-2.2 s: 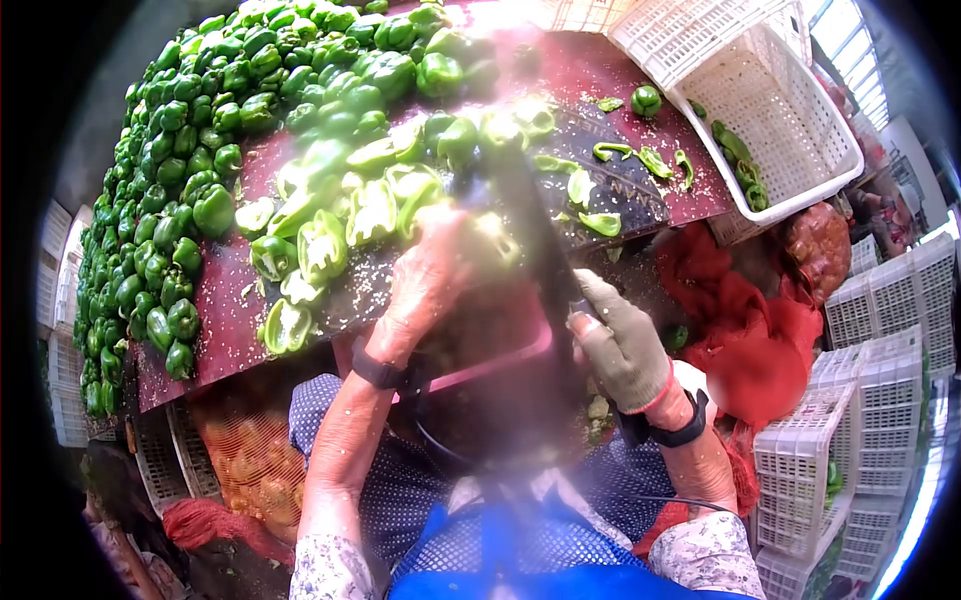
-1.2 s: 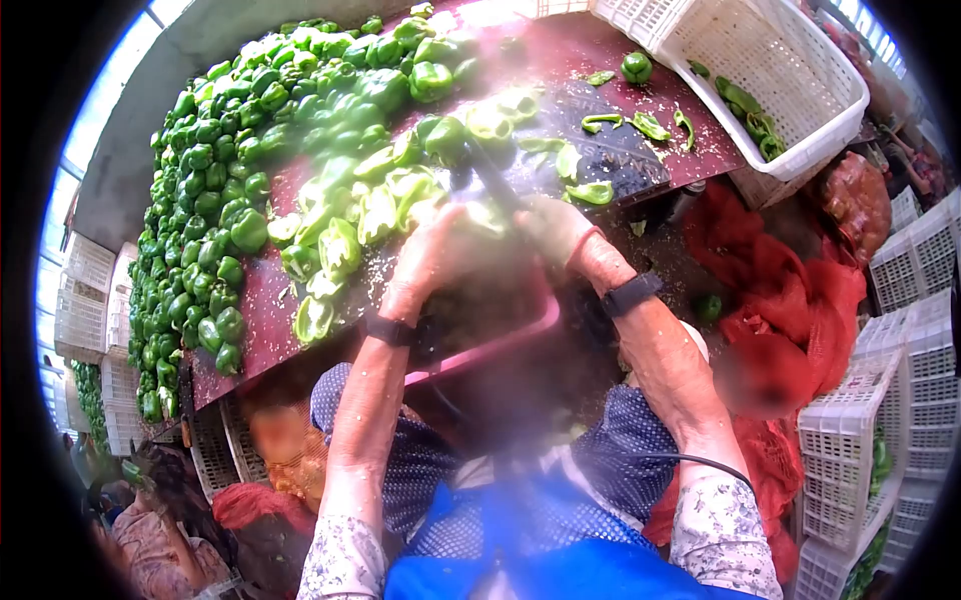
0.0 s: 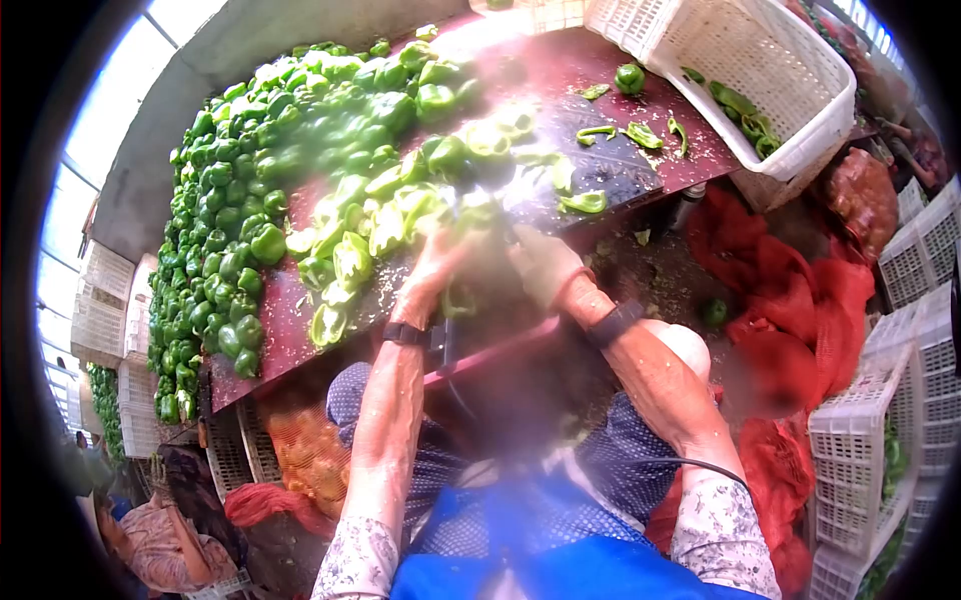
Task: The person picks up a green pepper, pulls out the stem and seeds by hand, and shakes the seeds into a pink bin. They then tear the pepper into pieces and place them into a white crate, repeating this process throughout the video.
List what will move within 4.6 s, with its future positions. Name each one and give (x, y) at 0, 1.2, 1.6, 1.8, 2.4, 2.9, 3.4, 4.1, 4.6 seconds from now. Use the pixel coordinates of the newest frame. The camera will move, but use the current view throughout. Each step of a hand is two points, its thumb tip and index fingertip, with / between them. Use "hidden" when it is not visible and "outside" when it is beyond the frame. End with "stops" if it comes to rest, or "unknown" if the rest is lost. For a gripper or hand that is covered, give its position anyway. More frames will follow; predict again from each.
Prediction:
cleaver with wooden handle: (502, 222) (491, 201) (537, 148) (540, 157) stops
cut green pepper pieces: (471, 225) (402, 285) (396, 278) (393, 283) (395, 294) (396, 281) (395, 300) (408, 292) (420, 311)
left hand: (484, 241)/(474, 230) (373, 255)/(402, 251) (365, 247)/(390, 243) (376, 242)/(404, 245) (377, 255)/(406, 243) (379, 256)/(378, 241) (369, 268)/(396, 233) (387, 266)/(399, 238) (414, 271)/(432, 256)
right hand: (509, 248)/(515, 241) (521, 240)/(496, 207) (529, 187)/(535, 159) (421, 269)/(397, 246) (399, 304)/(394, 263) (432, 264)/(438, 248) (405, 284)/(404, 260) (415, 275)/(426, 266) (401, 317)/(402, 309)

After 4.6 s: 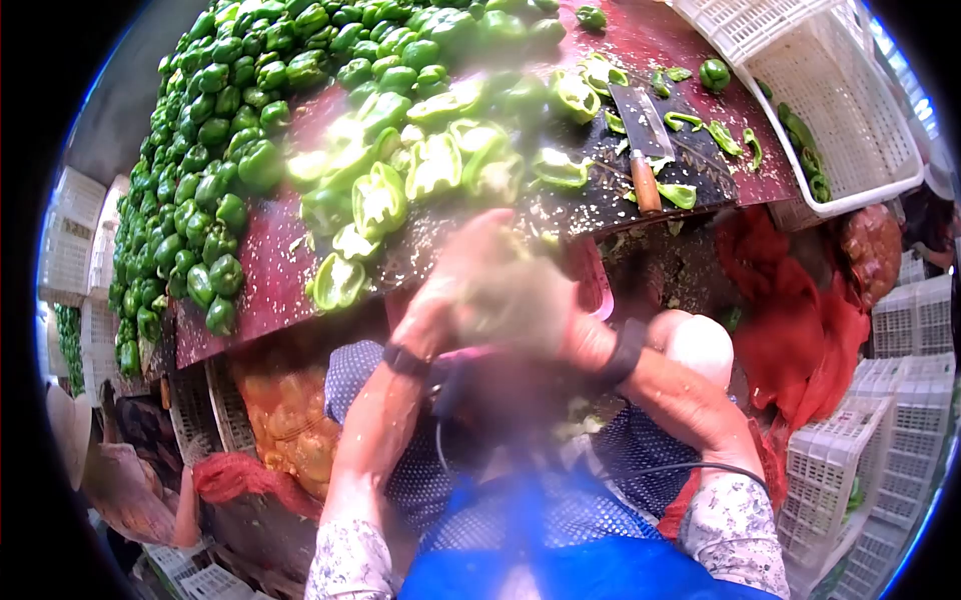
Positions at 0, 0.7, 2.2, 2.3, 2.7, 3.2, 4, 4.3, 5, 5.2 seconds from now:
cut green pepper pieces: (493, 292) (528, 271) hidden hidden hidden hidden hidden hidden hidden hidden
green pepper half: hidden hidden hidden hidden (466, 168) (476, 210) (468, 221) (433, 218) (471, 204) (499, 208)
left hand: (489, 236)/(507, 219) (451, 194)/(459, 174) (339, 224)/(368, 191) (337, 220)/(366, 189) (375, 200)/(398, 178) (453, 217)/(452, 187) (463, 223)/(456, 178) (381, 203)/(433, 178) (415, 198)/(461, 186) (401, 191)/(440, 172)
right hand: (471, 300)/(471, 287) (579, 224)/(543, 198) (743, 167)/(738, 133) (609, 158)/(608, 127) (500, 197)/(496, 171) (490, 218)/(476, 190) (486, 233)/(501, 202) (503, 217)/(501, 191) (482, 239)/(471, 188) (549, 213)/(497, 169)

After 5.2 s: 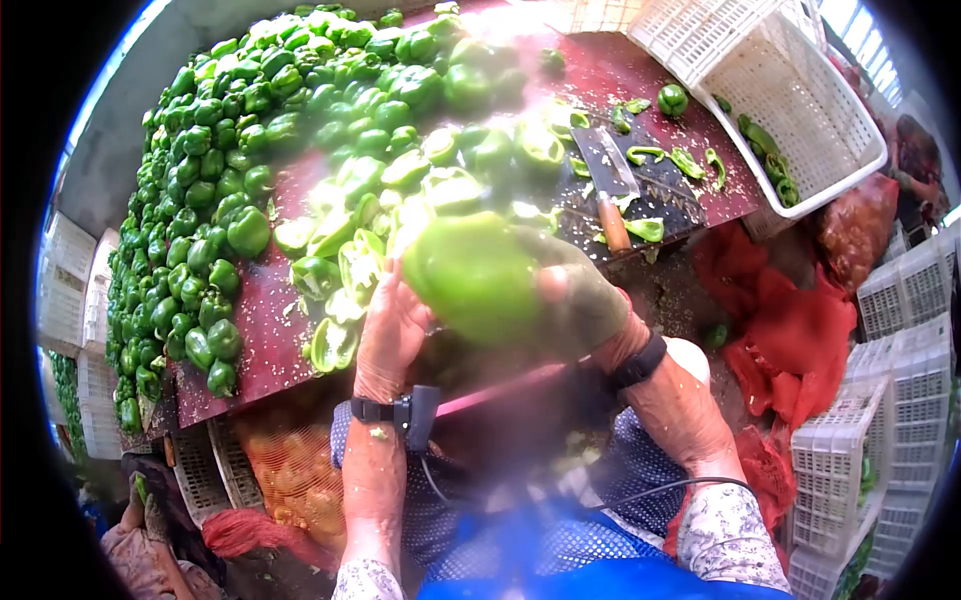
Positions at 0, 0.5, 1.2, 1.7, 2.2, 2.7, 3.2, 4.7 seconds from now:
green pepper half: (473, 276) (802, 274) hidden hidden hidden hidden hidden hidden
green pepper half: (539, 145) (539, 145) (545, 136) (493, 203) (458, 255) (454, 282) (436, 277) (411, 300)
left hand: (386, 261)/(419, 238) (419, 288)/(437, 245) (417, 264)/(438, 243) (405, 251)/(443, 236) (422, 263)/(439, 222) (422, 303)/(453, 256) (425, 278)/(432, 239) (360, 275)/(416, 246)
right hand: (517, 278)/(469, 238) (836, 284)/(843, 272) (555, 141)/(562, 127) (513, 223)/(512, 214) (467, 266)/(451, 242) (441, 307)/(428, 288) (449, 305)/(447, 289) (509, 194)/(509, 159)

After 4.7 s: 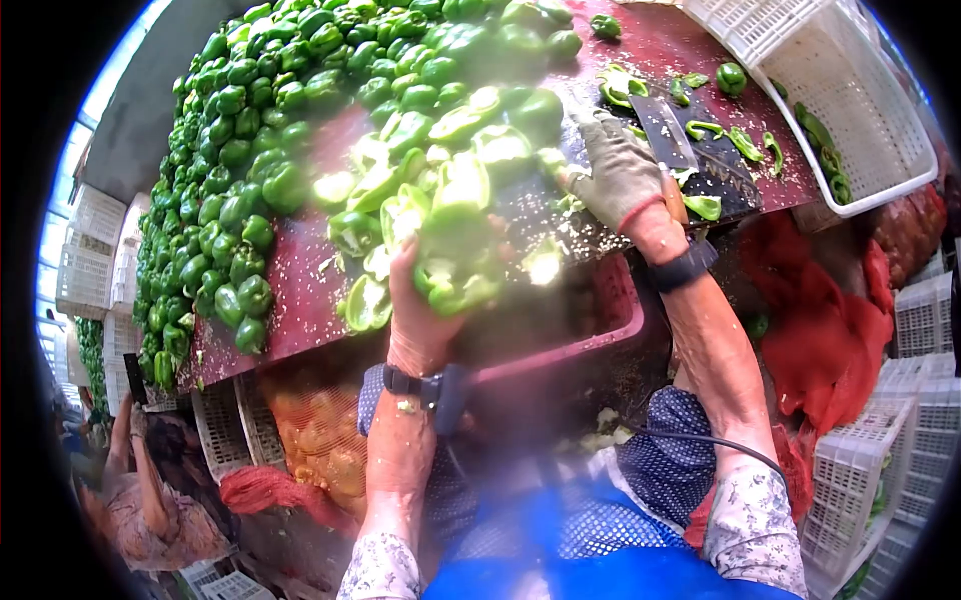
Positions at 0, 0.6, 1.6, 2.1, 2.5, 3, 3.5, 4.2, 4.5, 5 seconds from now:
green pepper half: (458, 259) (514, 271) (503, 273) (478, 267) (489, 268) (504, 267) (452, 253) (475, 259) (495, 250) (502, 213)
left hand: (405, 230)/(467, 202) (497, 264)/(524, 219) (482, 262)/(511, 215) (443, 249)/(479, 199) (470, 255)/(504, 207) (504, 259)/(515, 212) (407, 229)/(444, 188) (438, 243)/(476, 228) (470, 250)/(482, 227) (393, 210)/(440, 179)
right hand: (570, 154)/(571, 118) (519, 290)/(512, 257) (501, 297)/(489, 264) (539, 258)/(532, 239) (513, 286)/(517, 272) (498, 284)/(494, 273) (509, 329)/(485, 315) (515, 270)/(508, 255) (539, 248)/(536, 226) (556, 232)/(549, 204)

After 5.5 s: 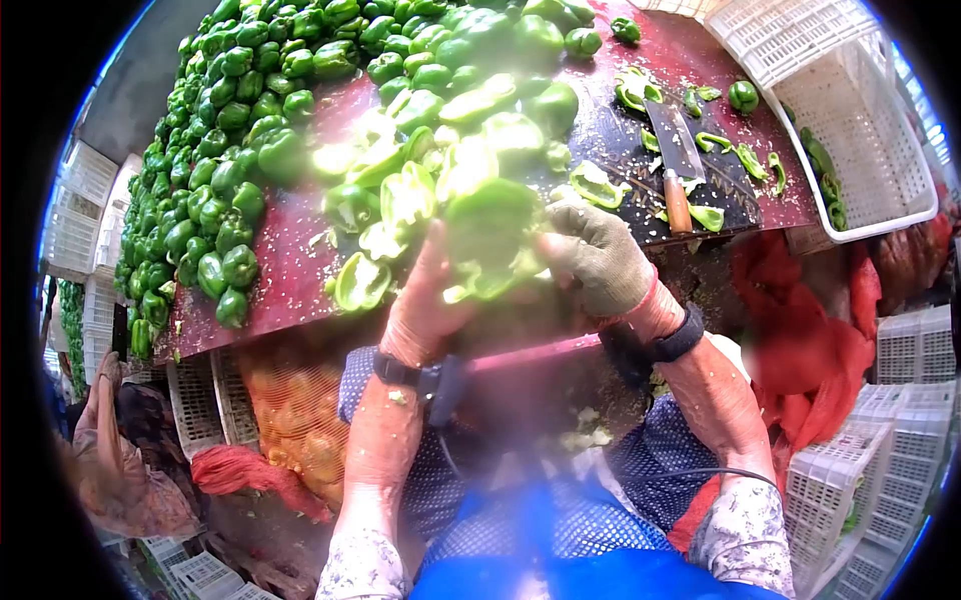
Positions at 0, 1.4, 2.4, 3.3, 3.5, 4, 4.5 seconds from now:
cleaver with wooden handle: (676, 151) (676, 151) (676, 151) (677, 149) (661, 123) (492, 218) (515, 206)
green pepper half: (493, 240) (565, 265) (522, 270) (454, 218) (450, 204) (440, 201) (350, 203)
left hand: (434, 218)/(486, 202) (501, 233)/(567, 221) (514, 262)/(518, 223) (440, 225)/(445, 194) (433, 211)/(428, 177) (426, 204)/(422, 176) (369, 216)/(364, 198)
right hand: (537, 253)/(544, 254) (675, 223)/(635, 208) (554, 253)/(542, 245) (671, 197)/(686, 186) (676, 205)/(682, 168) (537, 312)/(531, 243) (571, 282)/(571, 229)

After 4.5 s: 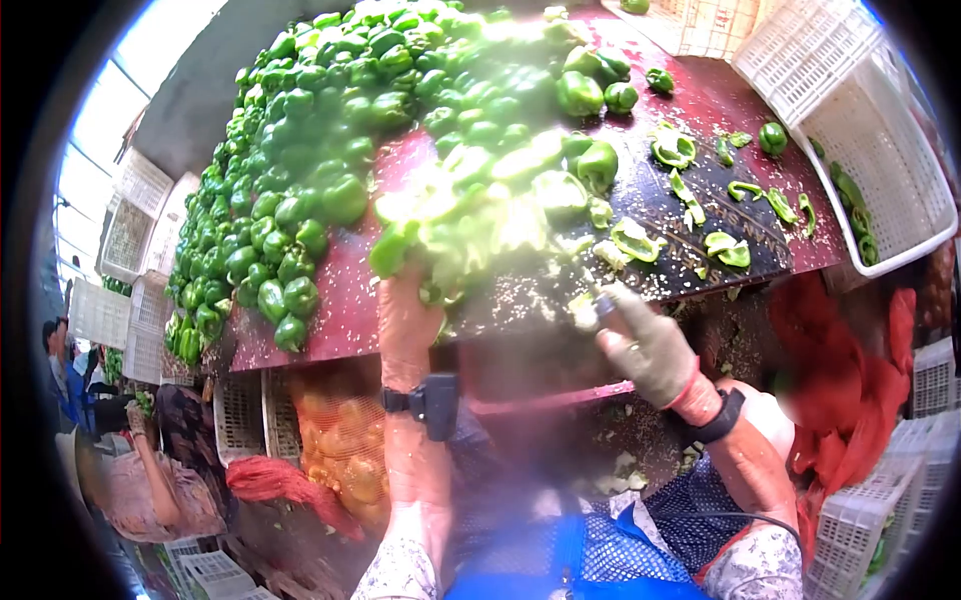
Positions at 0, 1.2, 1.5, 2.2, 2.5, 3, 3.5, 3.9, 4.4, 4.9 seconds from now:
cleaver with wooden handle: (559, 262) (664, 223) stops
green pepper half: (413, 252) (554, 272) (551, 267) (558, 285) (557, 280) (498, 247) (585, 265) (585, 270) (930, 403) hidden
left hand: (430, 264)/(425, 248) (542, 285)/(548, 245) (538, 279)/(550, 246) (537, 295)/(547, 262) (538, 287)/(544, 250) (479, 268)/(490, 248) (510, 260)/(540, 258) (529, 274)/(533, 251) (565, 282)/(570, 262) (555, 283)/(564, 265)
right hand: (606, 331)/(607, 284) (592, 291)/(590, 254) (581, 307)/(580, 280) (589, 311)/(591, 292) (591, 292)/(603, 283) (570, 341)/(558, 327) (602, 297)/(575, 260) (605, 264)/(571, 260) (930, 412)/(931, 397) (833, 165)/(829, 147)

